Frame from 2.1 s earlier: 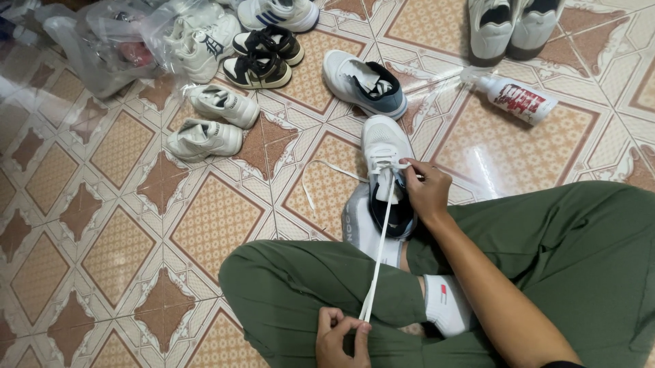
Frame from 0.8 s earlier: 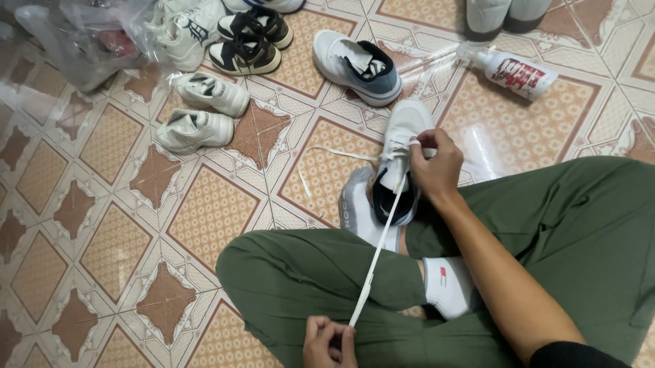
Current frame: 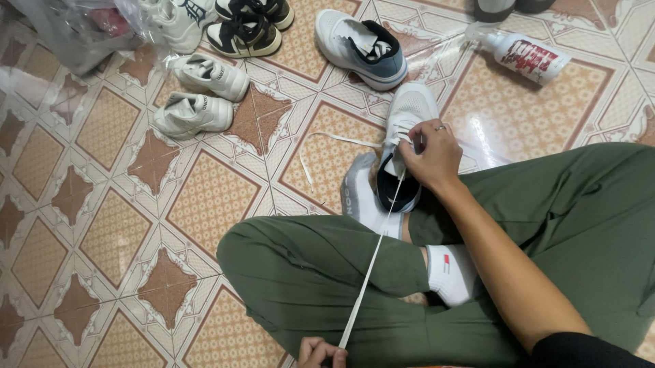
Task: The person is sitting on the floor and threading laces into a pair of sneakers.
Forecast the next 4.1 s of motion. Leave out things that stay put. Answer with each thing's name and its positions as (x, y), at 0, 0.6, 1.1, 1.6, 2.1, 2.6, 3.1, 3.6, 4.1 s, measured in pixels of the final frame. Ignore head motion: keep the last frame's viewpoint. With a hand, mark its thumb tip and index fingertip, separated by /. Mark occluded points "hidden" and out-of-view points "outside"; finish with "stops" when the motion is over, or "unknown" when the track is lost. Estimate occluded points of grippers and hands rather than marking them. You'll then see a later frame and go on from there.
white and blue sneaker: (405, 146) (407, 146) (409, 145) (407, 147) (407, 135) stops
white shoelace: (383, 233) (373, 228) (376, 222) (388, 184) (400, 137) (402, 132) stops
left hand: (339, 343)/(344, 361) (315, 335)/(318, 351) (328, 305)/(325, 311) (408, 217)/(401, 211) (409, 175)/(405, 164) (403, 162)/(405, 153) (405, 158)/(406, 150) (410, 151)/(410, 146) (404, 158)/(403, 156)
right hand: (406, 140)/(411, 140) (407, 158)/(416, 142) (409, 150)/(416, 144) (413, 144)/(416, 141) (418, 136)/(420, 134) (416, 137)/(417, 132) (416, 139)/(418, 138) (418, 135)/(420, 139) (413, 138)/(418, 142)

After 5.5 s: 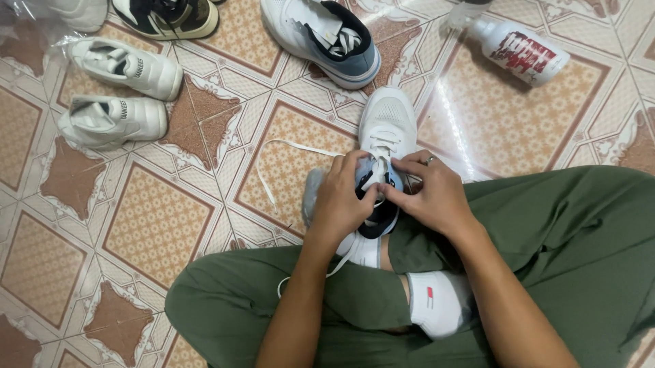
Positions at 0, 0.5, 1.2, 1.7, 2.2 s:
white and blue sneaker: (384, 153) (385, 150) (388, 164) (390, 167) (385, 176)
white shoelace: (379, 166) (383, 162) (383, 175) (383, 176) (349, 233)
left hand: (374, 189)/(365, 157) (374, 167)/(371, 143) (380, 212)/(358, 200) (369, 214)/(364, 215) (336, 249)/(338, 249)
right hand: (383, 185)/(393, 163) (390, 181)/(395, 164) (394, 204)/(388, 182) (381, 213)/(379, 206) (391, 204)/(393, 172)

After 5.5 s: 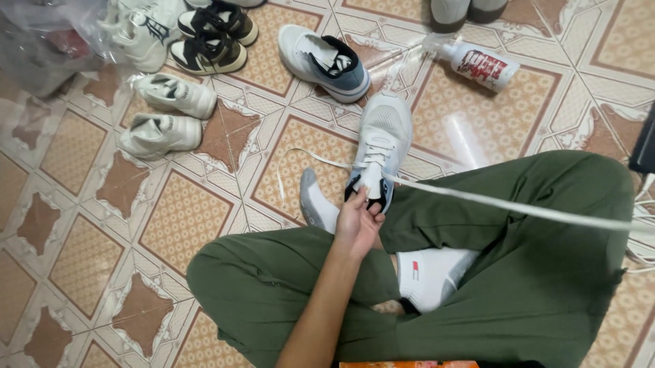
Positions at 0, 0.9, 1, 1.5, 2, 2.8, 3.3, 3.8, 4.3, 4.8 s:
white shoelace: hidden (377, 163) (373, 162) (370, 161) (368, 161) (376, 161) (353, 164) (330, 168) (355, 155) (361, 152)
left hand: (366, 186)/(366, 189) (364, 188)/(367, 183) (362, 188)/(366, 182) (364, 187)/(368, 182) (365, 186)/(368, 182) (379, 183)/(380, 181) unknown

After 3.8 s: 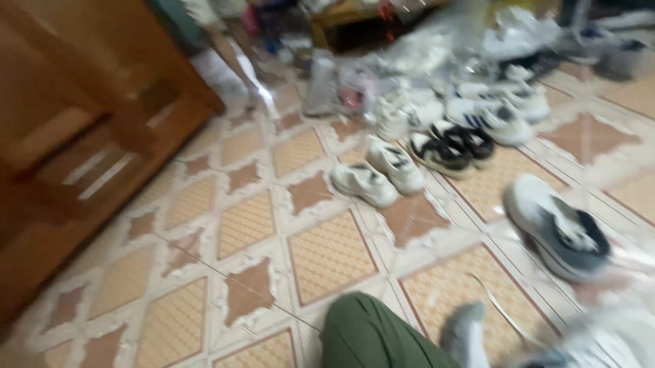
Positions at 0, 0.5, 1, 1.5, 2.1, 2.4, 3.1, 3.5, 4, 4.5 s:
white and blue sneaker: (599, 346) (600, 343) (608, 346) (618, 355) (618, 366) outside outside outside (647, 361) (633, 355)
white shoelace: (512, 322) (574, 342) (584, 345) (587, 348) outside outside outside outside (572, 300) (582, 300)
left hand: (541, 338)/(544, 333) outside outside outside outside outside outside (603, 339)/(589, 331) (628, 323)/(618, 328) (591, 294)/(592, 302)
right hand: (565, 350)/(568, 342) (587, 367)/(588, 361) outside/(595, 367) (614, 361)/(613, 361) outside outside outside (518, 257)/(511, 252) outside/(477, 364) outside

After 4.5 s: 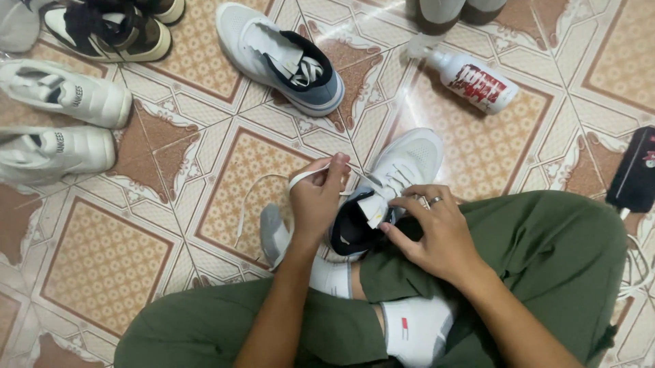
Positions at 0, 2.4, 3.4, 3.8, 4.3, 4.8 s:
white and blue sneaker: (389, 189) (406, 166) (407, 206) (402, 212) (405, 200) (403, 186)
white shoelace: (338, 167) (398, 178) (406, 202) (408, 204) (411, 199) (402, 188)
left hand: (340, 157)/(346, 159) (384, 198)/(389, 180) (404, 216)/(402, 206) (400, 215)/(401, 212) (390, 212)/(399, 199) (389, 191)/(387, 188)
right hand: (386, 224)/(393, 203) (407, 182)/(411, 186) (405, 224)/(410, 220) (402, 223)/(408, 221) (404, 231)/(408, 227) (397, 221)/(403, 208)

